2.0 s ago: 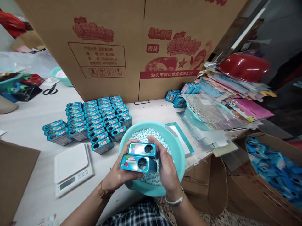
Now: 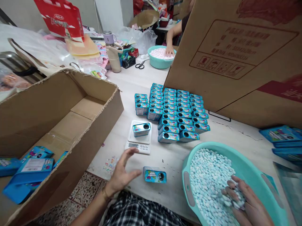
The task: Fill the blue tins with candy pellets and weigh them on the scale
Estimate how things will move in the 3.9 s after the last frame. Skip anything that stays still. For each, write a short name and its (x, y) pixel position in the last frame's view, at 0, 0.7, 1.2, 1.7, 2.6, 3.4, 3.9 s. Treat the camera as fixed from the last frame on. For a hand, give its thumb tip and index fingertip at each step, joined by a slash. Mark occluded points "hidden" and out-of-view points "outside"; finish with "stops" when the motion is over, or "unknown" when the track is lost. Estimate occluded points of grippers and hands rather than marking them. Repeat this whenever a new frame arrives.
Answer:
handful of candy pellets: (235, 184) (225, 158) (152, 118) (179, 121) (215, 157) (238, 173) (265, 193)
left hand: (140, 169)/(135, 149) (148, 133)/(144, 118) (148, 130)/(148, 124) (138, 130)/(134, 115) (140, 128)/(143, 126) (140, 112)/(140, 114) (149, 124)/(147, 114)

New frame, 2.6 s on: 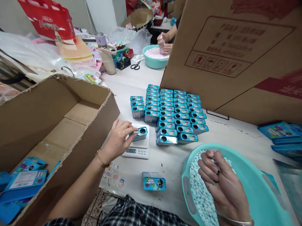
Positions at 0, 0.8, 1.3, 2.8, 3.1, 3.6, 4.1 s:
blue candy tin: (140, 133) (139, 135) (139, 135) (133, 136) (132, 119) (137, 115) (138, 115)
handful of candy pellets: (215, 163) (240, 180) (269, 200) hidden hidden hidden (246, 195)
left hand: (136, 134)/(139, 131) (134, 118)/(134, 119) (145, 130)/(142, 119) (134, 131)/(135, 123) (132, 112)/(129, 113) (139, 107)/(136, 107) (159, 202)/(161, 175)
right hand: (214, 150)/(210, 158) (238, 164)/(233, 170) (267, 181)/(262, 188) (196, 156)/(198, 165) (227, 176)/(223, 182) (231, 184)/(224, 187) (247, 180)/(246, 187)

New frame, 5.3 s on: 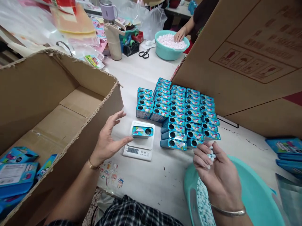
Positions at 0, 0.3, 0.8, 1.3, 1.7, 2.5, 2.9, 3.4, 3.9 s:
blue candy tin: (143, 132) (143, 132) (144, 132) (141, 132) (142, 131) (162, 178) (164, 175) (162, 176) (164, 181)
white digital scale: (140, 142) (140, 142) (140, 142) (140, 142) (139, 144) (160, 203) (160, 208) stops
handful of candy pellets: (211, 155) (189, 134) (157, 124) (160, 122) (189, 134) (224, 187) (207, 186) hidden hidden
left hand: (132, 137)/(123, 112) (141, 141)/(138, 115) (150, 139)/(149, 125) (147, 139)/(144, 120) (129, 117)/(138, 122) (156, 185)/(156, 152) (173, 189)/(174, 169) (171, 187)/(170, 166) (145, 172)/(147, 162)
right hand: (209, 145)/(212, 146) (189, 122)/(188, 127) (167, 105)/(160, 115) (164, 109)/(161, 117) (188, 123)/(190, 130) (232, 174)/(228, 183) (221, 174)/(213, 181) (216, 167)/(216, 177) (218, 188)/(207, 184)

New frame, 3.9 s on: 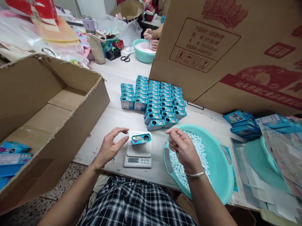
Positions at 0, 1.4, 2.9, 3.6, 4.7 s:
left hand: (128, 136)/(129, 131) (135, 128)/(137, 130) (133, 141)/(134, 131) (133, 142)/(133, 133) (144, 147)/(144, 128)
right hand: (171, 131)/(167, 133) (163, 131)/(164, 137) (172, 135)/(172, 131) (163, 123)/(165, 121) (147, 134)/(146, 134)

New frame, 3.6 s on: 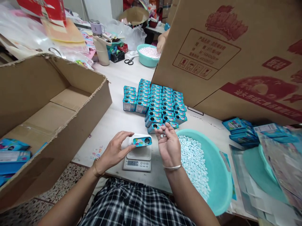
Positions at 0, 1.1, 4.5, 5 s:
blue candy tin: (142, 142) (142, 142) (157, 127) (157, 127)
left hand: (134, 145)/(135, 135) (145, 150)/(146, 130) unknown
right hand: (165, 126)/(167, 125) (149, 137)/(148, 137) (202, 152)/(193, 155) unknown

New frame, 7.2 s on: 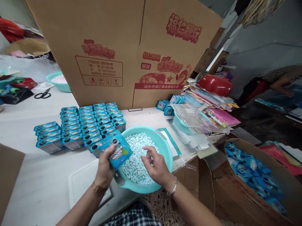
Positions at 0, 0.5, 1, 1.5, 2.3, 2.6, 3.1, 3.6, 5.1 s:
pair of blue candy tins: (117, 149) (115, 150) (135, 150) (138, 148) (135, 145) (134, 144) (134, 150) (141, 153) (140, 147)
left hand: (117, 144)/(117, 142) (114, 145)/(113, 143) (133, 157)/(134, 145) (137, 155)/(137, 144) (136, 153)/(134, 138) (135, 153)/(134, 138) (135, 158)/(136, 146) (137, 158)/(139, 148) (141, 154)/(138, 137)
right hand: (139, 162)/(138, 151) (129, 174)/(122, 165) (152, 139)/(150, 136) (144, 134)/(142, 136) (142, 129)/(141, 133) (141, 129)/(140, 132) (148, 133)/(144, 136) (145, 137)/(143, 141) (152, 126)/(150, 130)

